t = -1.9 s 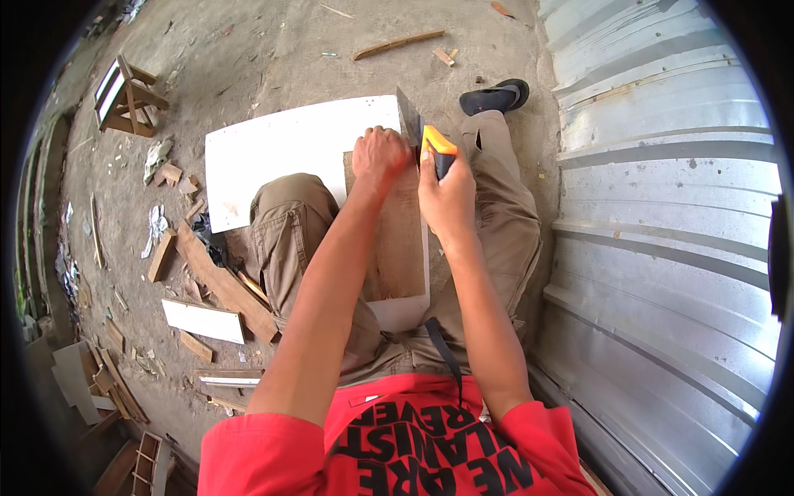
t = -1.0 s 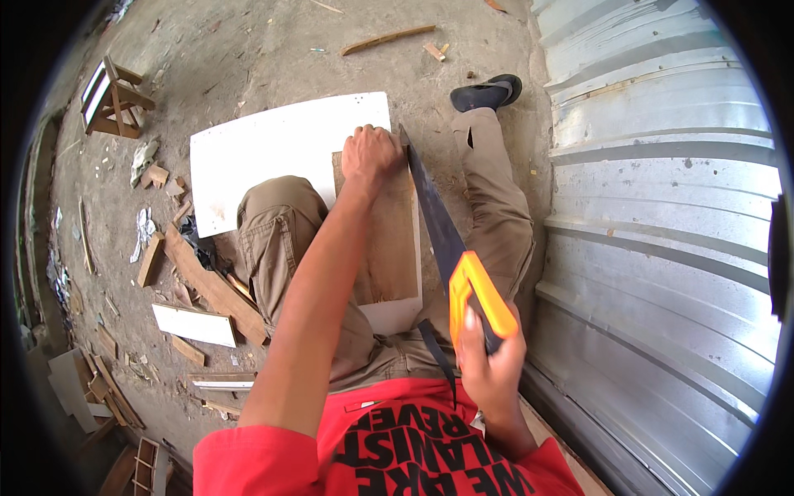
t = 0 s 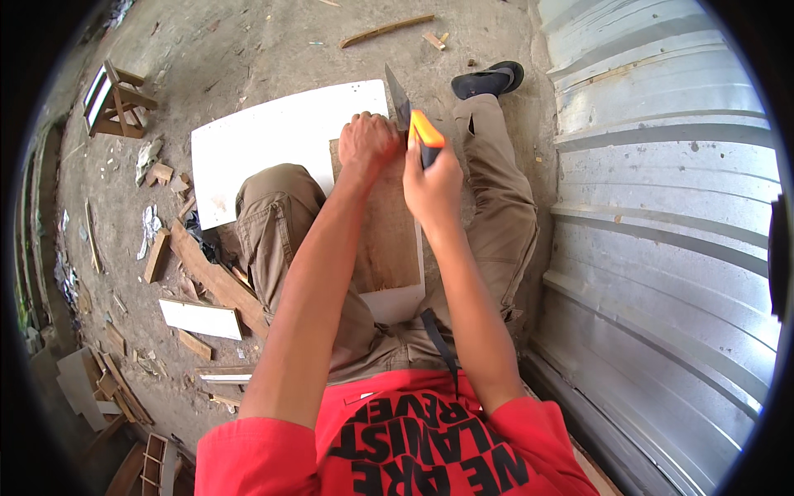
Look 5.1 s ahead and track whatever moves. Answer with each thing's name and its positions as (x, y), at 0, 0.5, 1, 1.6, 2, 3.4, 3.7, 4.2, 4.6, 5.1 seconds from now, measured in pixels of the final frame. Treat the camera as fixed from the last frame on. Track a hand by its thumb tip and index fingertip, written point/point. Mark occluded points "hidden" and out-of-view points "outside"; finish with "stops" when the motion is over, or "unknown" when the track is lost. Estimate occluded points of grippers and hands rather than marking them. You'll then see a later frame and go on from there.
hand saw with orange and black handle: (416, 120) (448, 228) (439, 194) (416, 136) (424, 149) (417, 112) (433, 200) (416, 112) (445, 222) (453, 260)
right hand: (413, 143)/(422, 146) (453, 280)/(459, 274) (443, 243)/(447, 237) (413, 169)/(425, 171) (422, 186)/(429, 187) (409, 133)/(415, 141) (430, 247)/(434, 252) (412, 138)/(416, 151) (447, 262)/(444, 267) (453, 312)/(452, 298)

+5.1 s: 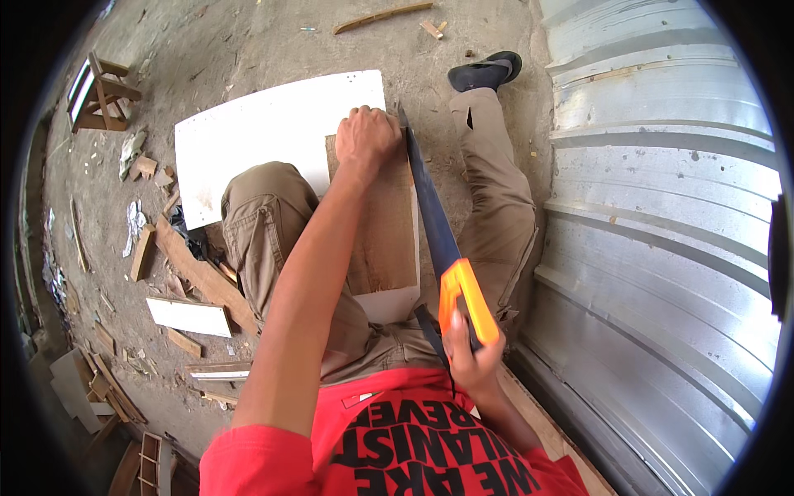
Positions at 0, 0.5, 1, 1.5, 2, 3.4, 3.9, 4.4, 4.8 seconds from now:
hand saw with orange and black handle: (454, 265) (423, 133) (425, 117) (451, 285) (438, 220) (442, 252) (419, 116) (425, 117) (439, 304)
right hand: (453, 318)/(452, 304) (415, 173)/(417, 186) (421, 144)/(424, 163) (448, 337)/(450, 326) (431, 269)/(432, 269) (438, 303)/(439, 298) (405, 154)/(409, 158) (414, 147)/(415, 160) (437, 351)/(440, 348)

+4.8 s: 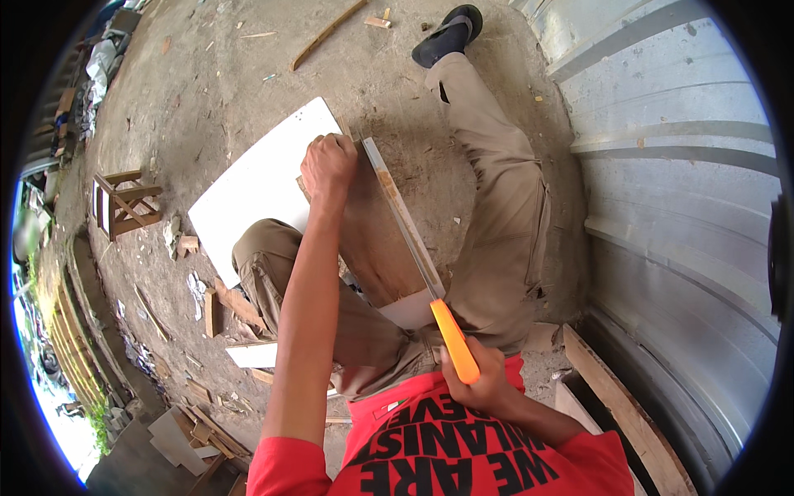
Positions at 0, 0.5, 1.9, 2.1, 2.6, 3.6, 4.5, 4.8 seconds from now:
hand saw with orange and black handle: (438, 305) (364, 147) (401, 198) (446, 274) (347, 111) (414, 167) (400, 181) (402, 181)
left hand: (340, 138)/(338, 150) (340, 133)/(339, 144) (344, 132)/(344, 143) (348, 133)/(347, 146) (350, 132)/(348, 143) (321, 196)/(306, 186) stops
right hand: (444, 354)/(449, 350) (370, 191)/(375, 191) (408, 244)/(413, 247) (450, 317)/(450, 313) (352, 142)/(367, 149) (396, 214)/(412, 206) (400, 228)/(405, 215) (398, 225)/(407, 216)

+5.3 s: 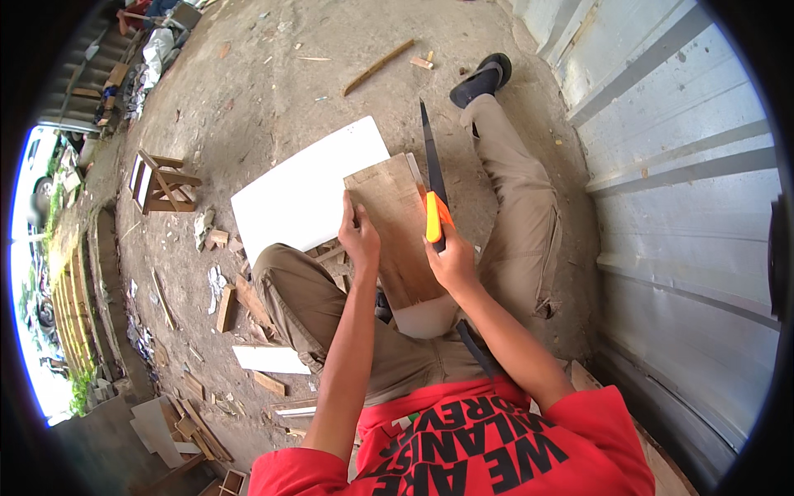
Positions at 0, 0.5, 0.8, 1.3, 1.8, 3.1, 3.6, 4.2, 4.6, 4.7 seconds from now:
brown wooden plank: (398, 232) (400, 233) (399, 233) (400, 233) (398, 232) (404, 231) (412, 227) stops
left hand: (363, 206)/(349, 192) (362, 208)/(350, 199) (362, 209)/(352, 199) (362, 209)/(350, 201) (362, 209)/(351, 199) (366, 227)/(357, 220) (360, 243)/(370, 234) (376, 226)/(370, 218) (378, 223)/(370, 210) (377, 222)/(370, 209)
right hand: (427, 237)/(435, 228) (426, 228)/(434, 216) (427, 230)/(435, 217) (427, 230)/(433, 215) (428, 230)/(434, 213) (430, 219)/(442, 215) (440, 214)/(449, 211) stops

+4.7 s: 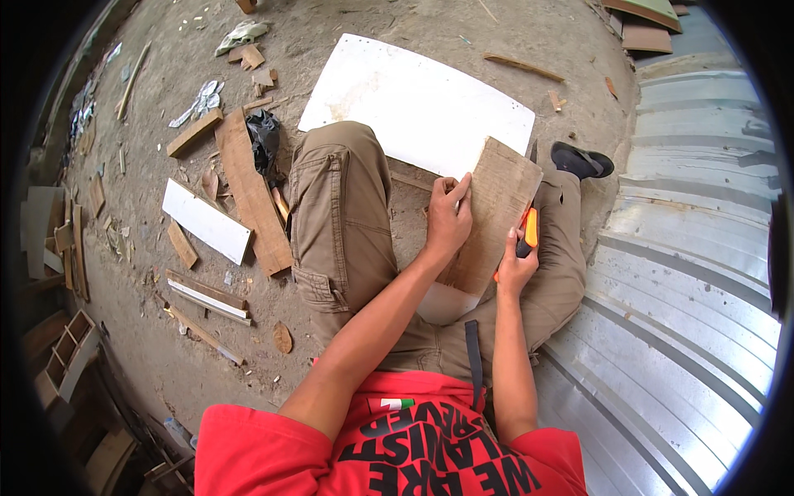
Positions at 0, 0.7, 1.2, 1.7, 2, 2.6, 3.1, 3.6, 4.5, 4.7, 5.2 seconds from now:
brown wooden plank: (490, 219) (489, 219) (476, 216) (468, 210) (471, 211) (478, 217) (484, 219) (497, 219) (492, 220) (490, 220) (484, 218)
left hand: (468, 192)/(471, 176) (466, 192)/(467, 176) (464, 169)/(456, 155) (451, 163)/(438, 150) (454, 165)/(442, 155) (461, 179)/(454, 170) (433, 203)/(435, 197) (473, 185)/(477, 169) (492, 157)/(486, 156) (491, 155)/(484, 155) (482, 151)/(473, 144)
right hand: (513, 230)/(515, 232) (512, 230)/(514, 232) (505, 227)/(508, 228) (500, 225)/(499, 229) (501, 225)/(500, 227) (507, 227)/(507, 231) (514, 232)/(515, 234) (519, 238)/(518, 238) (518, 235)/(518, 237) (517, 235)/(518, 236) (509, 229)/(510, 232)

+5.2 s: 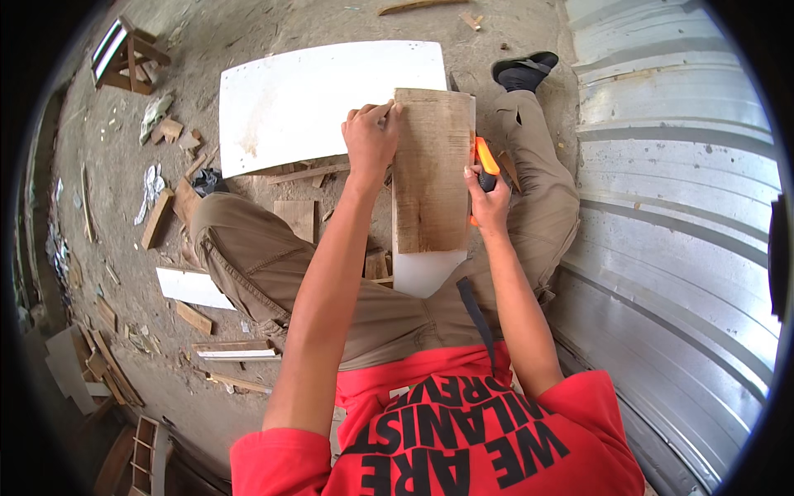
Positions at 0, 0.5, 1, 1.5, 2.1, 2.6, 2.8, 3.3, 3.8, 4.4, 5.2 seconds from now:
hand saw with orange and black handle: (481, 146) (476, 146) (497, 145) (555, 122) (514, 158) (491, 162) (477, 169) (474, 174) (478, 173) stops
brown wooden plank: (434, 171) (423, 173) (440, 160) (461, 149) (424, 152) (424, 153) (420, 153) (422, 156) (433, 155) stops
left hand: (399, 107)/(389, 104) (407, 133)/(378, 108) (422, 121)/(399, 93) (408, 188)/(420, 184) (376, 181)/(375, 168) (392, 175)/(383, 150) (386, 175)/(378, 152) (375, 188)/(375, 181) (393, 209)/(388, 198) (392, 231)/(388, 222) (394, 232)/(389, 224)
right hand: (466, 171)/(470, 172) (460, 170)/(461, 174) (473, 168)/(475, 164) (539, 149)/(544, 132) (492, 182)/(495, 178) (465, 193)/(474, 184) (455, 200)/(466, 191) (457, 205)/(465, 199) (464, 203)/(469, 200) stops

